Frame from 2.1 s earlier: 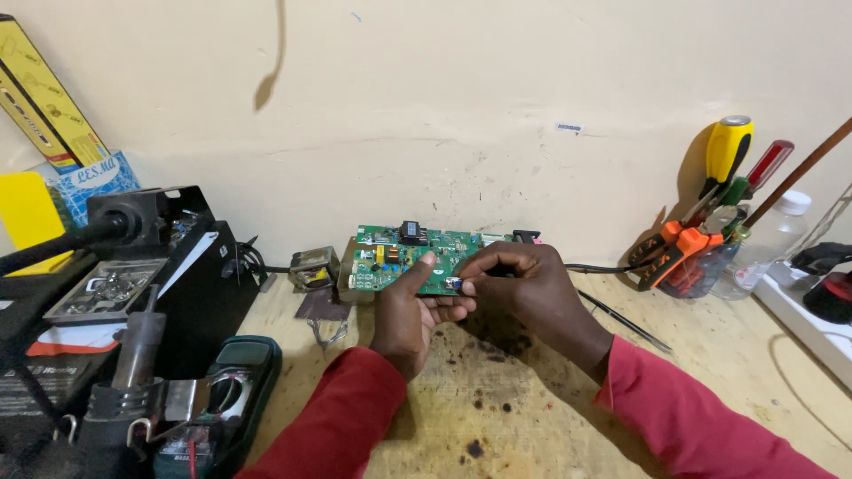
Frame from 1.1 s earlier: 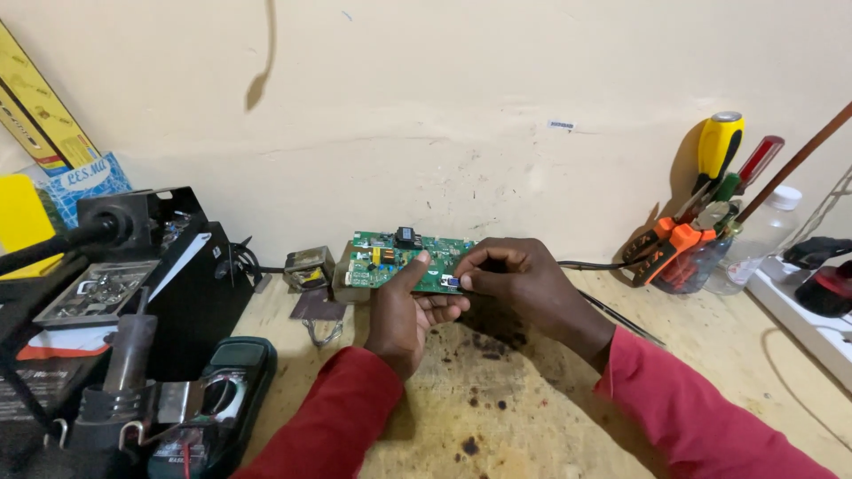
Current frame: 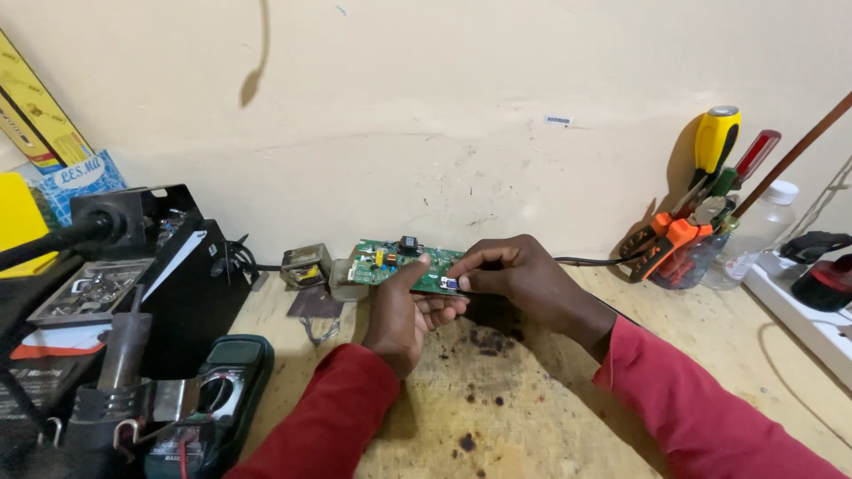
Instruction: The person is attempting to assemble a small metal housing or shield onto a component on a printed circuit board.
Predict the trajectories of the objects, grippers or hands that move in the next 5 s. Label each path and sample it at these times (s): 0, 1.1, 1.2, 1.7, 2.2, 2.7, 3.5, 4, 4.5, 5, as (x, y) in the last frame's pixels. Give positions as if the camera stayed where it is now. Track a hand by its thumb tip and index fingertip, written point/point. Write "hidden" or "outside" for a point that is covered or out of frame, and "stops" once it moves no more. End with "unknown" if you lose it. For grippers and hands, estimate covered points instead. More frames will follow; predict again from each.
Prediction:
left hand: (425, 256)/(442, 279) (414, 261)/(424, 276) (414, 261)/(424, 275) (413, 246)/(436, 290) (436, 293)/(441, 255) (439, 284)/(441, 270) (440, 290)/(442, 282) (438, 289)/(439, 286) (433, 286)/(439, 274) (430, 287)/(443, 261)
right hand: (458, 286)/(449, 275) (460, 301)/(451, 293) (461, 301)/(452, 293) (467, 286)/(454, 276) (468, 290)/(455, 277) (465, 298)/(457, 272) (458, 294)/(459, 292) (458, 297)/(457, 294) (452, 291)/(446, 276) (455, 290)/(448, 273)

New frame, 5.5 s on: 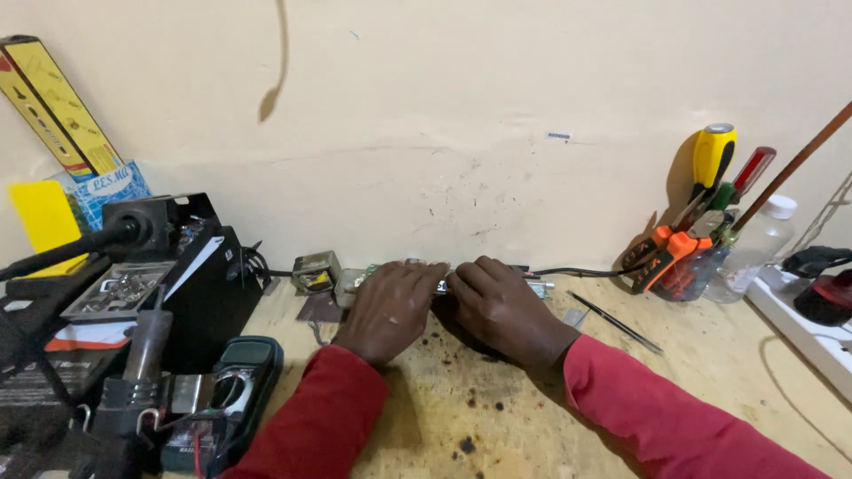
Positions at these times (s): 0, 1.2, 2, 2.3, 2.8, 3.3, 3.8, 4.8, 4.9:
left hand: (427, 292)/(446, 270) (426, 300)/(445, 282) (436, 295)/(449, 285) (430, 300)/(444, 290) (426, 299)/(440, 298) (425, 310)/(444, 285) (426, 307)/(445, 284) (433, 306)/(448, 284) (435, 298)/(450, 276)
right hand: (453, 296)/(455, 285) (463, 303)/(457, 287) (458, 307)/(464, 295) (463, 308)/(460, 290) (460, 307)/(460, 294) (457, 302)/(467, 299) (450, 307)/(453, 291) (448, 307)/(459, 298) (450, 306)/(459, 294)

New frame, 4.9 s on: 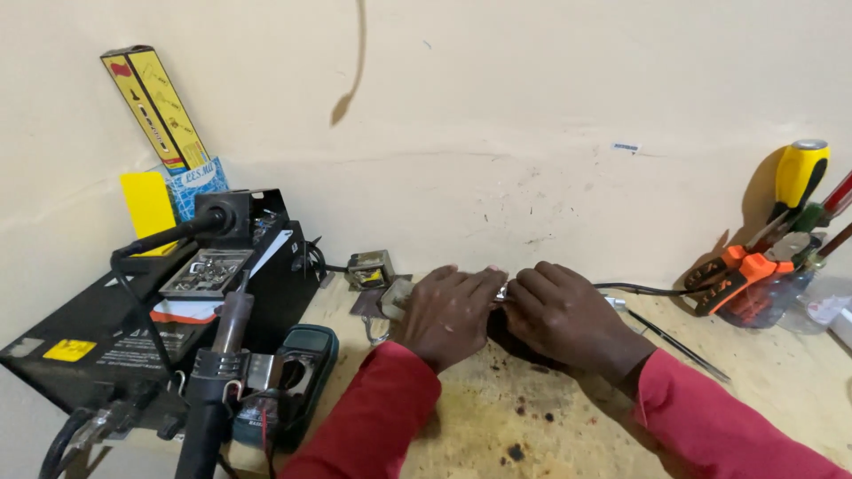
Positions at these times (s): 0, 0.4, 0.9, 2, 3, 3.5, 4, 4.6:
green printed circuit board: (506, 294) (513, 273) (521, 275) (510, 284) (527, 285) (527, 293) (531, 283) (522, 289)
small metal connector housing: (501, 293) (523, 268) (520, 269) (512, 277) (527, 278) (528, 288) (534, 275) (523, 271)
small translucent plastic container: (397, 298) (408, 293) (421, 286) (422, 274) stops
left hand: (485, 300)/(502, 279) (435, 261)/(423, 245) (439, 318)/(411, 274) (484, 280)/(510, 269) (495, 289)/(524, 272) (497, 300)/(524, 284) (502, 280)/(536, 263) (510, 276)/(516, 264)
right hand: (501, 309)/(510, 298) (529, 283)/(532, 275) (524, 281)/(528, 276) (513, 296)/(518, 280) (536, 298)/(535, 289) (528, 302)/(537, 294) (533, 292)/(540, 282) (528, 282)/(532, 266)

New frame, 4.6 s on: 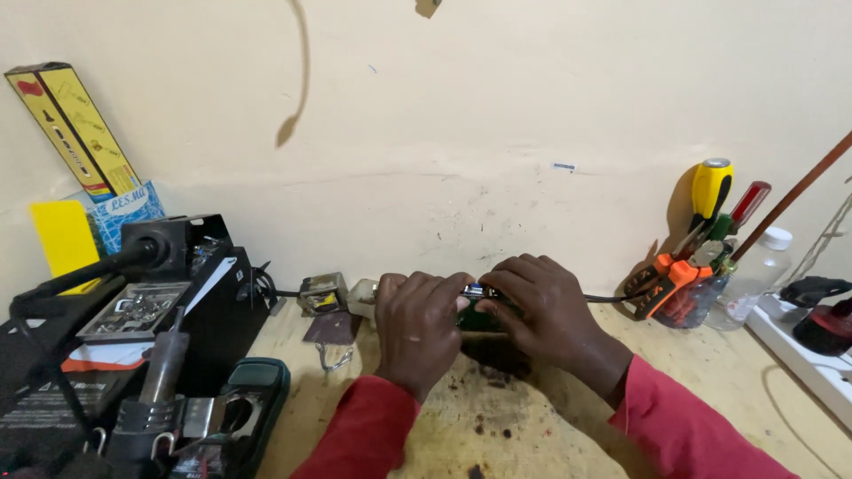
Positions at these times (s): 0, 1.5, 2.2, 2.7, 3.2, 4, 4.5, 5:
small metal connector housing: (474, 289) (474, 301) (472, 301) (472, 306) (471, 297) (466, 260) stops
left hand: (462, 294)/(467, 282) (441, 315)/(463, 304) (439, 316)/(466, 299) (439, 316)/(467, 303) (454, 306)/(464, 299) (456, 274)/(464, 258) (461, 272)/(464, 256) (464, 271)/(464, 257)
right hand: (479, 300)/(483, 284) (480, 310)/(476, 303) (480, 319)/(482, 308) (479, 323)/(487, 316) (480, 317)/(485, 305) (589, 296)/(570, 262) (573, 348)/(567, 340) (574, 332)/(556, 325)

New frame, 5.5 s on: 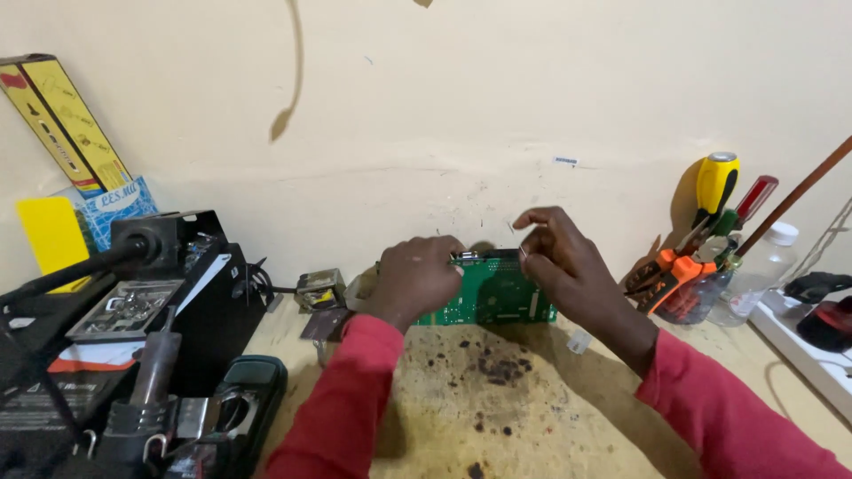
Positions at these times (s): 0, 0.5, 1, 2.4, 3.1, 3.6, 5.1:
right hand: (534, 259)/(516, 225) (499, 272)/(479, 244) (488, 281)/(469, 263) (481, 280)/(473, 265) (467, 301)/(469, 274) (444, 311)/(457, 263) (455, 306)/(469, 277)

